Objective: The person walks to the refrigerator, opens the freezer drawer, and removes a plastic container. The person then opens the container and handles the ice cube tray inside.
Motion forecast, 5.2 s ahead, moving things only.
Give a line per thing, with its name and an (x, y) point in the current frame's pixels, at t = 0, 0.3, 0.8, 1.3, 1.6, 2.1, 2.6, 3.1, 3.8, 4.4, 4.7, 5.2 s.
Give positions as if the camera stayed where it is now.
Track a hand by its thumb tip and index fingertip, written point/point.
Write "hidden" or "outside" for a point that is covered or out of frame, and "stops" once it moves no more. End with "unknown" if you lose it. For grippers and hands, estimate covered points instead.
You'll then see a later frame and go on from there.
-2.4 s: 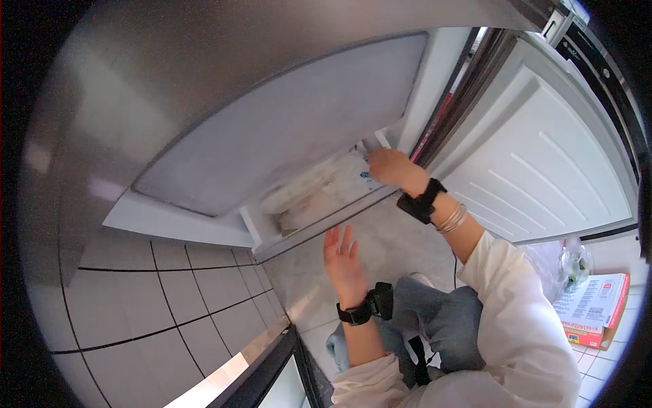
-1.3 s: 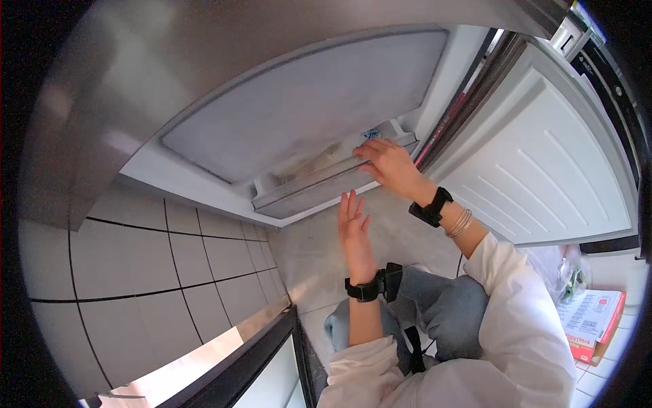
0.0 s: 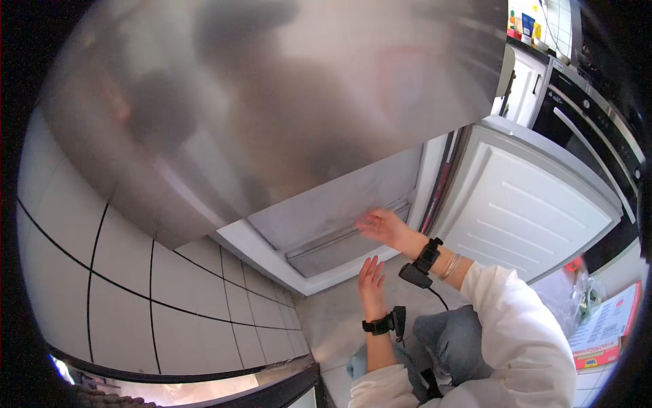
deep white freezer drawer with frosted front: (334, 202) (337, 207) (354, 234) (354, 234) (353, 235) (371, 273) (366, 284) (365, 273) (362, 260) (370, 264) (345, 276) (357, 252)
translucent plastic container: hidden hidden hidden hidden hidden (331, 224) (331, 224) (331, 224) (331, 220) (340, 225) (377, 232) (503, 225)
translucent plastic container lid: hidden hidden hidden hidden hidden hidden hidden hidden (330, 216) (339, 215) (379, 221) (507, 217)
left hand: (369, 270)/(369, 259) (361, 271)/(362, 262) (347, 279)/(351, 273) (351, 274)/(354, 267) (346, 281)/(351, 271) (365, 306)/(369, 296) (365, 298)/(367, 289) (369, 293)/(368, 285) (367, 288)/(365, 279) (366, 287)/(363, 280) (367, 287)/(365, 279) (375, 284)/(366, 276)
right hand: (371, 211)/(366, 214) (376, 220)/(373, 224) (390, 256)/(386, 259) (413, 279)/(398, 262) (429, 223)/(422, 194) (456, 261)/(445, 246) (447, 238)/(428, 204) (351, 211)/(367, 198) (353, 207)/(352, 209) (371, 180)/(365, 193) (427, 175)/(409, 195) (572, 200)/(543, 197)

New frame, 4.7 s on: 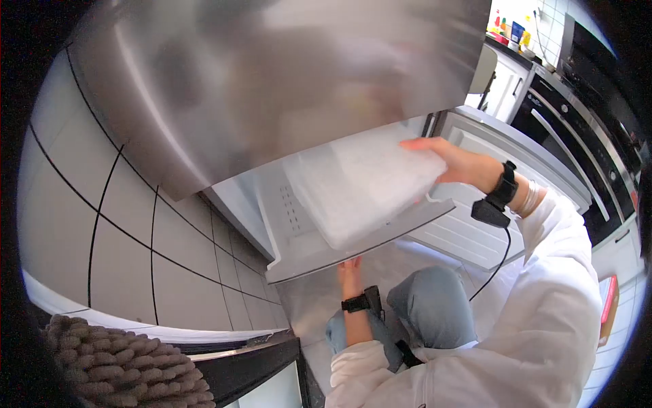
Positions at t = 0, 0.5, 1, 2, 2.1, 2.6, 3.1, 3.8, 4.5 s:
deep white freezer drawer with frosted front: (326, 245) (338, 221) (331, 195) (348, 198) (348, 198) (348, 198) hidden hidden hidden
translucent plastic container: (365, 186) (469, 185) (523, 194) hidden hidden hidden hidden hidden hidden
translucent plastic container lid: (365, 181) (473, 183) (533, 192) hidden hidden hidden hidden hidden hidden
left hand: (347, 254)/(344, 247) (355, 250)/(346, 243) (336, 215)/(330, 220) unknown
right hand: (407, 144)/(390, 161) (529, 171)/(504, 169) (568, 197)/(548, 190) unknown

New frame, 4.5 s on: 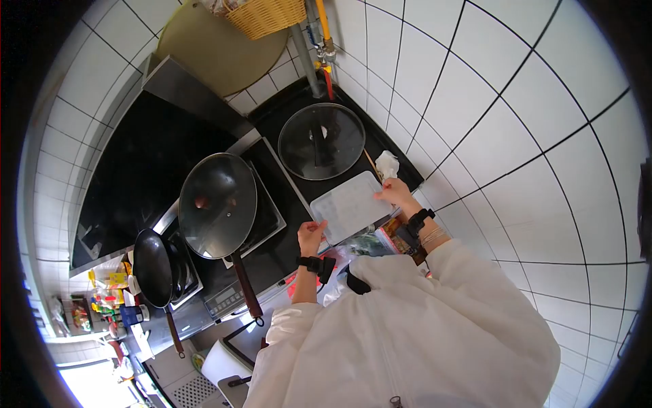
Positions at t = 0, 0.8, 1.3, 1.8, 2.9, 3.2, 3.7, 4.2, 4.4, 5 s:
translucent plastic container: (351, 208) (352, 208) (347, 207) (347, 206) (343, 206) (337, 209) (339, 204) (335, 199) stops
translucent plastic container lid: (351, 206) (352, 206) (347, 205) (347, 204) (342, 204) (336, 207) (337, 202) (334, 197) stops
left hand: (325, 221)/(318, 225) (329, 221)/(315, 224) (321, 226)/(313, 216) (316, 218)/(318, 218) (328, 235)/(314, 221) (331, 236)/(310, 223) (337, 229)/(307, 205) (336, 223)/(305, 202) stops
right hand: (375, 197)/(385, 193) (373, 198)/(387, 193) (370, 189)/(378, 183) (374, 183)/(378, 178) (329, 237)/(316, 215) (315, 237)/(312, 206) (305, 211)/(308, 194) (307, 212)/(300, 198) (310, 209)/(301, 197) (320, 202)/(306, 192)

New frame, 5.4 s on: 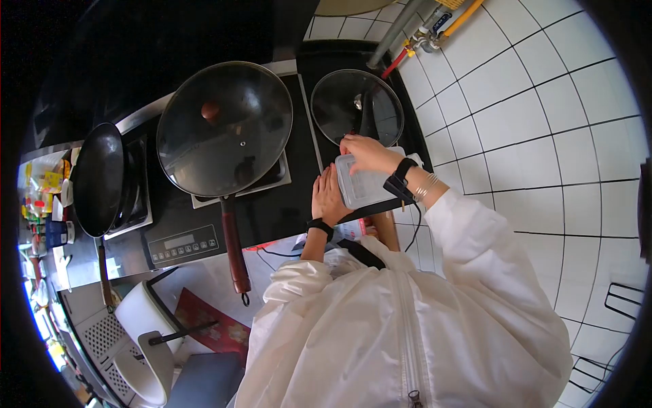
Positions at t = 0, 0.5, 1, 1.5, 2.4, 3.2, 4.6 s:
translucent plastic container: (373, 181) (372, 181) (374, 180) (376, 178) (379, 176) (377, 176) (395, 192)
translucent plastic container lid: (373, 178) (372, 179) (374, 178) (377, 176) (379, 175) (378, 175) (396, 190)
left hand: (356, 201)/(336, 167) (354, 200)/(336, 166) (358, 200)/(336, 166) (357, 203)/(338, 168) (357, 183)/(338, 180) (347, 175)/(330, 175) (366, 192)/(349, 200)
right hand: (354, 171)/(346, 153) (354, 172)/(343, 155) (357, 173)/(343, 154) (352, 201)/(342, 157) (401, 172)/(411, 168) (406, 177)/(414, 173) (417, 192)/(425, 202)

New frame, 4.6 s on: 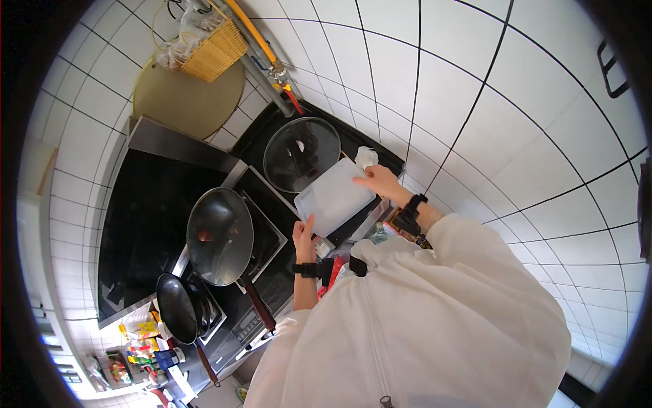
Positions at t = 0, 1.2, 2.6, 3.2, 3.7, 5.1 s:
translucent plastic container: (335, 199) (270, 198) (268, 181) (258, 176) (319, 190) (337, 200)
translucent plastic container lid: (335, 197) (203, 209) (240, 189) (242, 180) (316, 189) (330, 198)
right hand: (356, 183)/(375, 183) (291, 347)/(283, 190) (322, 252)/(314, 156) (330, 207)/(321, 141) (367, 185)/(359, 167) (359, 207)/(359, 185)

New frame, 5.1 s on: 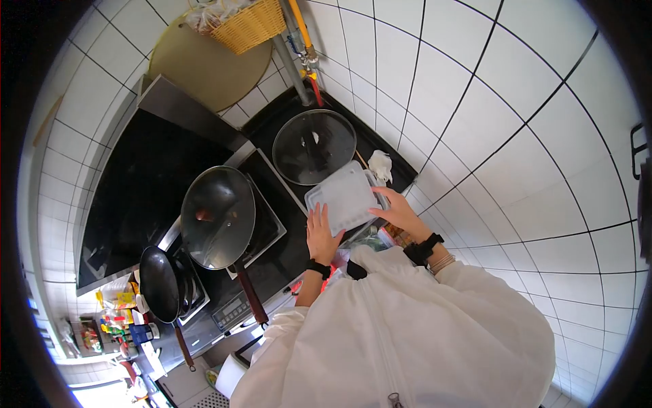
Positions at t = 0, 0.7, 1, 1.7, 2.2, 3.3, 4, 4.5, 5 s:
translucent plastic container lid: (342, 198) (292, 197) (289, 203) (290, 206) stops
left hand: (340, 231)/(325, 205) (298, 227)/(293, 221) (296, 230)/(293, 226) (298, 233)/(293, 224) stops
right hand: (371, 212)/(374, 190) (377, 205)/(379, 202) (374, 203)/(379, 198) (375, 202)/(380, 197) (374, 201)/(381, 198) (376, 193)/(371, 187) (373, 194)/(363, 186) (371, 203)/(362, 195) (371, 194)/(366, 188)

